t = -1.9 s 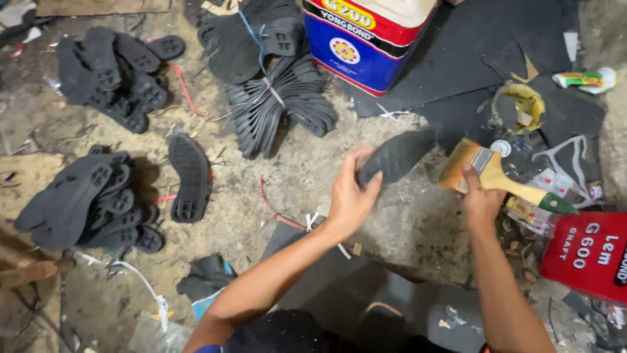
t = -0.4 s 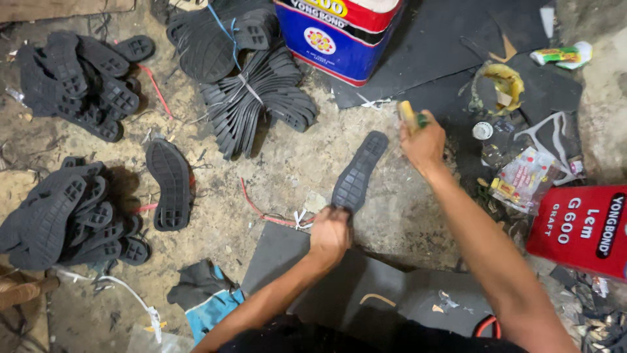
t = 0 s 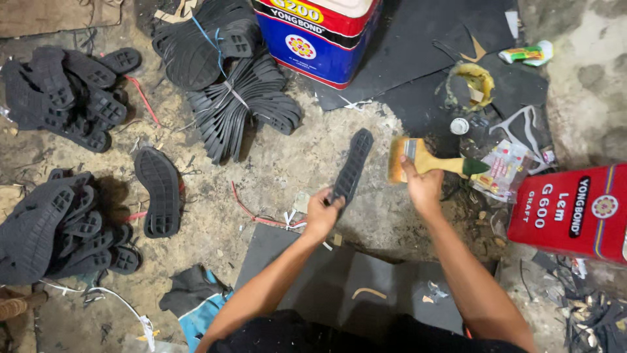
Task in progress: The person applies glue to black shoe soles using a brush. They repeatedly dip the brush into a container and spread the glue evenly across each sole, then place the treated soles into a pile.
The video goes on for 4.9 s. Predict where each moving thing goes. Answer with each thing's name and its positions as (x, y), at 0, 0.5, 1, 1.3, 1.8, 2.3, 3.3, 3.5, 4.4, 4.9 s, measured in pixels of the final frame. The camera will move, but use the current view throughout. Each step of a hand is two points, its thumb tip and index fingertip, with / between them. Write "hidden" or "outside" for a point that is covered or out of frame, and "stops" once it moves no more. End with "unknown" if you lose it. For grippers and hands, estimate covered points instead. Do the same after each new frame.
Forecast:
wooden paintbrush with green handle tip: (431, 163) (477, 139) (469, 142) (467, 138) (463, 140) (361, 171) (411, 153) (416, 141) (390, 116) (358, 189)
black rubber shoe sole: (352, 169) (44, 210) (287, 131) (55, 231) (350, 177) (333, 205) (355, 193) (356, 176) (355, 175) (359, 168)
left hand: (344, 196)/(337, 186) (154, 179)/(101, 172) (278, 164)/(274, 149) (200, 170)/(167, 151) (332, 200)/(336, 185) (323, 223)/(325, 212) (347, 243)/(341, 211) (344, 227)/(342, 201) (338, 243)/(339, 216) (332, 241)/(332, 214)
right hand: (402, 155)/(409, 151) (448, 134)/(467, 126) (441, 135)/(453, 124) (437, 133)/(450, 120) (436, 133)/(448, 122) (357, 179)/(361, 174) (384, 154)/(386, 153) (392, 137)/(397, 133) (376, 138)/(380, 132) (354, 184)/(350, 169)

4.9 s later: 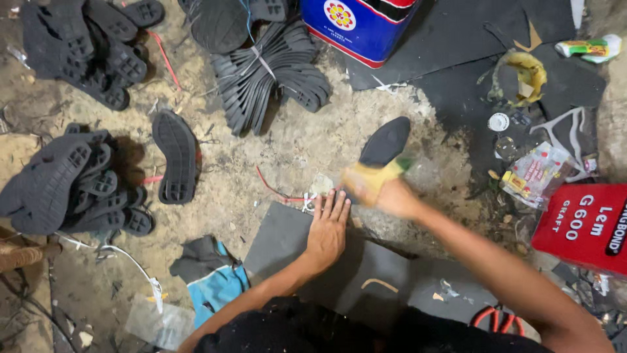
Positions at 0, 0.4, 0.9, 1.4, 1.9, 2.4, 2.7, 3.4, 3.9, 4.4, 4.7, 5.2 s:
wooden paintbrush with green handle tip: (376, 177) (367, 182) (410, 129) (426, 117) (429, 142) (432, 139) (438, 142) (432, 149) (433, 156) (392, 155) (353, 197) (356, 180)
black rubber shoe sole: (379, 155) (376, 157) (372, 163) (376, 158) (371, 159) (300, 130) (69, 31) (98, 9) stops
black rubber shoe sole: (177, 157) (177, 157) (177, 157) (177, 157) (177, 157) (177, 157) (177, 157) (271, 140) (375, 155) (367, 164) stops
left hand: (343, 226)/(346, 199) (342, 226)/(346, 200) (343, 227)/(347, 200) (351, 213)/(349, 197) (356, 189)/(354, 172) (265, 138)/(269, 123) (83, 55)/(57, 44) (268, 142)/(254, 118) (360, 203)/(361, 177) (345, 225)/(345, 200) (341, 226)/(344, 200) (339, 227)/(342, 200)
right hand: (373, 171)/(371, 156) (375, 167)/(372, 156) (395, 143)/(395, 136) (419, 118)/(428, 117) (400, 143)/(404, 132) (409, 142)/(416, 133) (410, 146)/(415, 140) (410, 153)/(416, 148) (410, 156)/(416, 150) (392, 154)/(394, 141) (366, 178)/(371, 174) (362, 172)/(365, 169)

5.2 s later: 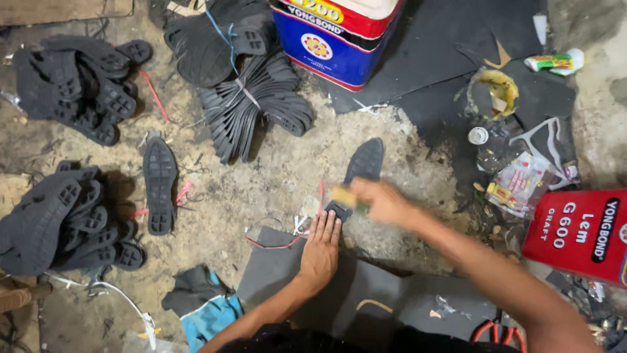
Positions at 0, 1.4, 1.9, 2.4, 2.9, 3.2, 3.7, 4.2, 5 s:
wooden paintbrush with green handle tip: (348, 198) (391, 121) (400, 150) (390, 204) (419, 191) (439, 180) (383, 133) (366, 150) (390, 187)
black rubber shoe sole: (359, 177) (350, 181) (351, 182) (351, 190) (352, 163) (352, 184) (350, 180) (346, 185) (353, 177)
left hand: (335, 246)/(336, 218) (326, 250)/(331, 222) (333, 229)/(335, 214) (364, 176)/(358, 145) (335, 174)/(328, 158) (333, 219)/(328, 198) (332, 247)/(336, 221) (333, 250)/(336, 224) (343, 218)/(329, 187)
right hand: (353, 190)/(355, 187) (376, 145)/(375, 136) (383, 150)/(391, 142) (380, 201)/(383, 190) (397, 189)/(403, 182) (412, 173)/(414, 171) (372, 154)/(375, 140) (363, 169)/(365, 159) (371, 190)/(379, 180)

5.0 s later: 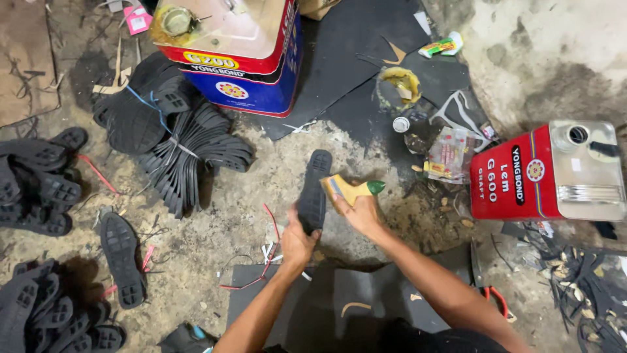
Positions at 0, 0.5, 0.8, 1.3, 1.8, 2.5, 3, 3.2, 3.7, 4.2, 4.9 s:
wooden paintbrush with green handle tip: (351, 190) (365, 176) (370, 167) (376, 163) (376, 161) (378, 165) (350, 177) (300, 228) (285, 236) (303, 181) (382, 159)
black rubber shoe sole: (315, 191) (78, 180) (293, 199) outside (282, 204) (299, 198) (297, 208) (299, 200) (300, 199) (296, 212) (304, 191)
left hand: (319, 232)/(297, 208) (159, 221)/(134, 212) (279, 230)/(283, 208) (80, 276)/(7, 267) (285, 225)/(287, 203) (283, 238)/(293, 215) (298, 245)/(284, 229) (307, 267)/(302, 242) (307, 268)/(304, 243) (307, 267)/(304, 243) (304, 182)/(297, 170)
right hand: (335, 198)/(339, 187) (345, 181)/(350, 168) (347, 173)/(352, 165) (353, 166)/(358, 159) (352, 165)/(357, 157) (353, 167)/(357, 163) (329, 184)/(333, 173) (300, 230)/(302, 219) (291, 220)/(288, 215) (301, 194)/(296, 182) (355, 161)/(360, 155)

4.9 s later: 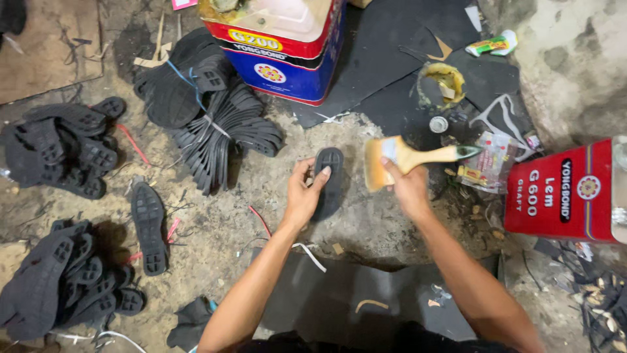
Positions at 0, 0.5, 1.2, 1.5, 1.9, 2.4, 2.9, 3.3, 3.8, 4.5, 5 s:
wooden paintbrush with green handle tip: (410, 159) (413, 154) (331, 166) (318, 226) (349, 133) (355, 119) (374, 113) (387, 175) (369, 166) (372, 173) (378, 172)
black rubber shoe sole: (327, 182) (337, 133) (327, 181) (330, 176) (329, 182) (330, 181) (330, 179) (330, 188) (300, 206) (68, 89) (74, 92)
black rubber shoe sole: (149, 227) (149, 227) (149, 227) (149, 227) (149, 227) (149, 227) (149, 227) (149, 227) (149, 227) (158, 213) (264, 152)
left hand: (328, 173)/(322, 160) (330, 142)/(326, 127) (321, 252)/(321, 225) (322, 254)/(321, 229) (321, 262)/(321, 230) (321, 259)/(322, 232) (325, 243)/(324, 222) (323, 220)/(317, 201) (283, 220)/(284, 200) (185, 237)/(146, 233) (272, 185)/(256, 160)
right hand: (383, 158)/(388, 152) (384, 159)/(389, 150) (329, 178)/(332, 170) (332, 203)/(326, 194) (351, 136)/(348, 123) (349, 139)/(349, 130) (362, 126)/(366, 114) (359, 179)/(362, 170) (362, 173)/(369, 164) (365, 181)/(368, 170) (368, 180)/(375, 172)

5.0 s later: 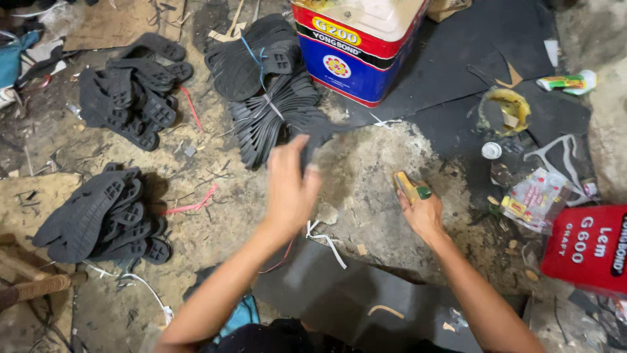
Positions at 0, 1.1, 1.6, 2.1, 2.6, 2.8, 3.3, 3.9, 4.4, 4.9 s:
wooden paintbrush with green handle tip: (411, 187) (372, 147) (387, 143) (422, 147) (455, 203) (466, 197) (424, 143) (371, 221) (398, 165) (422, 151)
black rubber shoe sole: (312, 140) (363, 198) (364, 195) (368, 194) (387, 175) (392, 178) (383, 189) (384, 187) (379, 196) (382, 194)
left hand: (310, 174)/(301, 147) (349, 262)/(352, 233) (349, 260)/(353, 233) (372, 198)/(368, 190) (381, 180)/(377, 168) (366, 210)/(363, 186) (360, 254)/(364, 230) stops
right hand: (400, 193)/(408, 186) (373, 165)/(371, 158) (379, 172)/(378, 164) (401, 151)/(414, 155) (434, 197)/(438, 194) (438, 185)/(440, 188) (409, 157)/(416, 155) (382, 208)/(383, 194) (392, 177)/(399, 167) (411, 156)/(412, 153)

